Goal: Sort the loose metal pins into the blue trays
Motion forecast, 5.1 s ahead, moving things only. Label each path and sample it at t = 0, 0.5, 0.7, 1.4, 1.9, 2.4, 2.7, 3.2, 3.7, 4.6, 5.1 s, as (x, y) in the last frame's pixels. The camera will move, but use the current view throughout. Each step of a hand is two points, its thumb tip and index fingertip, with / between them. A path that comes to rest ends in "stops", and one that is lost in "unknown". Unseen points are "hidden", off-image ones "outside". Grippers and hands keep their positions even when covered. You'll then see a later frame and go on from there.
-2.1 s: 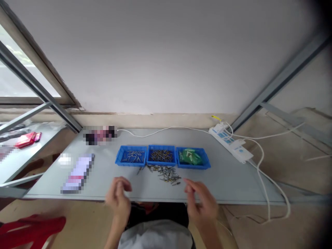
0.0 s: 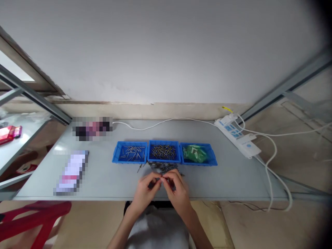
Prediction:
metal pin: (161, 178) (160, 173) (163, 164) (162, 156) hidden hidden hidden hidden hidden hidden hidden
metal pin: hidden hidden (156, 174) (157, 173) (160, 172) (160, 171) (158, 173) (166, 159) hidden hidden hidden
metal pin: hidden hidden hidden hidden hidden hidden hidden hidden (158, 172) (157, 171) (162, 161)
left hand: (161, 179)/(162, 181) (158, 175)/(160, 174) (154, 175)/(155, 175) (155, 174)/(155, 176) (159, 174)/(161, 174) (160, 174)/(159, 174) (160, 174)/(159, 175) (137, 173)/(137, 171) (147, 174)/(147, 177) (156, 172)/(155, 172) (151, 174)/(151, 172)
right hand: (164, 178)/(163, 179) (165, 178)/(161, 173) (166, 172)/(162, 163) (166, 169)/(161, 158) (163, 178)/(159, 169) (164, 177)/(161, 171) (161, 175)/(159, 174) (169, 162)/(165, 159) (161, 178)/(155, 173) (161, 174)/(156, 171) (164, 163)/(162, 160)

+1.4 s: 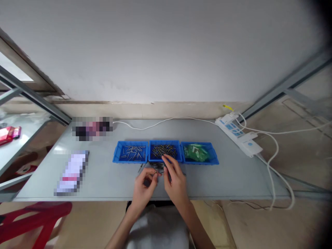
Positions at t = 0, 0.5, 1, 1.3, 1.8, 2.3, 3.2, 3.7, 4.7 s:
metal pin: (158, 174) (161, 172) (161, 172) (159, 173) (167, 159) hidden hidden hidden hidden
metal pin: hidden hidden hidden hidden hidden (159, 172) (158, 171) (163, 161) hidden
left hand: (156, 174)/(156, 176) (160, 174)/(162, 174) (161, 174)/(160, 174) (161, 174)/(160, 175) (138, 173)/(138, 171) (148, 174)/(148, 177) (157, 172)/(156, 172) (152, 174)/(152, 172) (143, 171)/(142, 171)
right hand: (167, 170)/(161, 158) (164, 179)/(160, 169) (165, 177)/(162, 171) (162, 175)/(160, 174) (170, 162)/(166, 159) (162, 178)/(156, 173) (162, 175)/(157, 172) (165, 163)/(163, 160) (161, 174)/(156, 168)

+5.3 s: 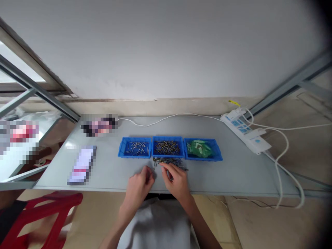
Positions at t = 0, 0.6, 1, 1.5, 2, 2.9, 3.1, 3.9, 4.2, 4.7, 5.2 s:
metal pin: (160, 165) (163, 165) (162, 166) (174, 141) hidden hidden hidden hidden hidden hidden hidden
metal pin: hidden hidden hidden hidden (166, 165) (162, 167) (162, 168) (164, 167) (163, 167) (172, 150) (171, 125)
left hand: (149, 176)/(150, 176) (161, 168)/(162, 168) (160, 168)/(162, 168) (153, 167)/(153, 166) (155, 165)/(151, 163) (156, 173)/(156, 173) (163, 173)/(162, 173) (162, 170)/(162, 170) (162, 169)/(162, 168) (155, 165)/(156, 165) (158, 167)/(160, 165)
right hand: (164, 169)/(158, 165) (165, 168)/(161, 165) (166, 167)/(162, 166) (176, 149)/(176, 145) (169, 169)/(164, 164) (166, 171)/(161, 167) (166, 170)/(161, 168) (167, 168)/(163, 168) (167, 167)/(164, 168) (173, 154)/(173, 151) (172, 169)/(167, 163)

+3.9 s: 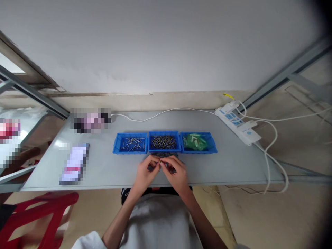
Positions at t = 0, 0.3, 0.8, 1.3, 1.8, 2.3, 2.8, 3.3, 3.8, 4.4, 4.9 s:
metal pin: (160, 161) (160, 161) (168, 144) (167, 119) (167, 119) (162, 114) (163, 117) (154, 162) (156, 163) (158, 161) (158, 160)
left hand: (159, 164)/(158, 165) (159, 164)/(159, 163) (152, 160)/(152, 160) (154, 162)/(157, 160) (153, 163)/(154, 162) (152, 163)/(153, 163) (152, 163)/(153, 163) (153, 163)/(154, 162) (154, 164)/(156, 164) (156, 163)/(157, 163) (157, 162)/(156, 162)
right hand: (163, 162)/(160, 162) (163, 162)/(160, 163) (169, 148)/(169, 145) (169, 163)/(164, 157) (170, 118)/(166, 115) (163, 119)/(162, 114) (161, 117)/(163, 116) (156, 161)/(159, 162) (158, 165)/(156, 166) (160, 162)/(154, 162) (160, 162)/(156, 163)

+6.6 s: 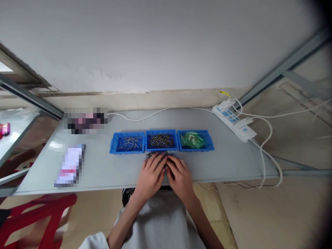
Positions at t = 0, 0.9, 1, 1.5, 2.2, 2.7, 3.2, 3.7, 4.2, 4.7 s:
metal pin: hidden hidden hidden hidden hidden (157, 169) (155, 163) (156, 162) (165, 145) hidden
left hand: (162, 169)/(168, 158) (159, 171)/(165, 165) (158, 172)/(163, 168) (151, 170)/(151, 171) (145, 167)/(148, 167) (155, 170)/(159, 168) (154, 166)/(158, 163) (155, 166)/(158, 163) (151, 161)/(154, 160) (153, 161)/(155, 161)
right hand: (169, 167)/(163, 160) (174, 170)/(175, 168) (174, 169)/(175, 168) (176, 168)/(176, 167) (151, 176)/(151, 181) (159, 169)/(158, 169) (159, 166)/(155, 160) (159, 166)/(155, 159) (168, 151)/(165, 146) (179, 168)/(178, 167)

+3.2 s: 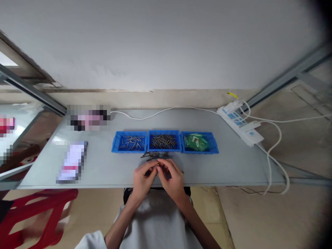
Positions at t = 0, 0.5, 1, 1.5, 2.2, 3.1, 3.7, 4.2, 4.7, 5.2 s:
metal pin: (157, 164) (158, 163) (168, 147) hidden hidden hidden hidden hidden hidden hidden
metal pin: hidden hidden hidden (178, 170) (156, 169) (159, 164) (158, 163) (164, 150) hidden hidden
metal pin: hidden hidden hidden hidden hidden hidden hidden (167, 174) (167, 173) (166, 164)
left hand: (156, 167)/(160, 164) (157, 166)/(160, 164) (153, 162)/(156, 160) (155, 162)/(157, 161) (158, 168)/(163, 164) (158, 165)/(164, 160) (158, 164)/(161, 163) (156, 162)/(158, 155) (156, 161)/(159, 160) (165, 171)/(169, 171)
right hand: (161, 167)/(158, 161) (161, 167)/(158, 160) (171, 153)/(169, 148) (181, 170)/(180, 169) (158, 169)/(157, 169) (162, 165)/(159, 166) (161, 164)/(160, 164) (165, 150)/(163, 150) (173, 172)/(170, 173) (169, 164)/(165, 165)

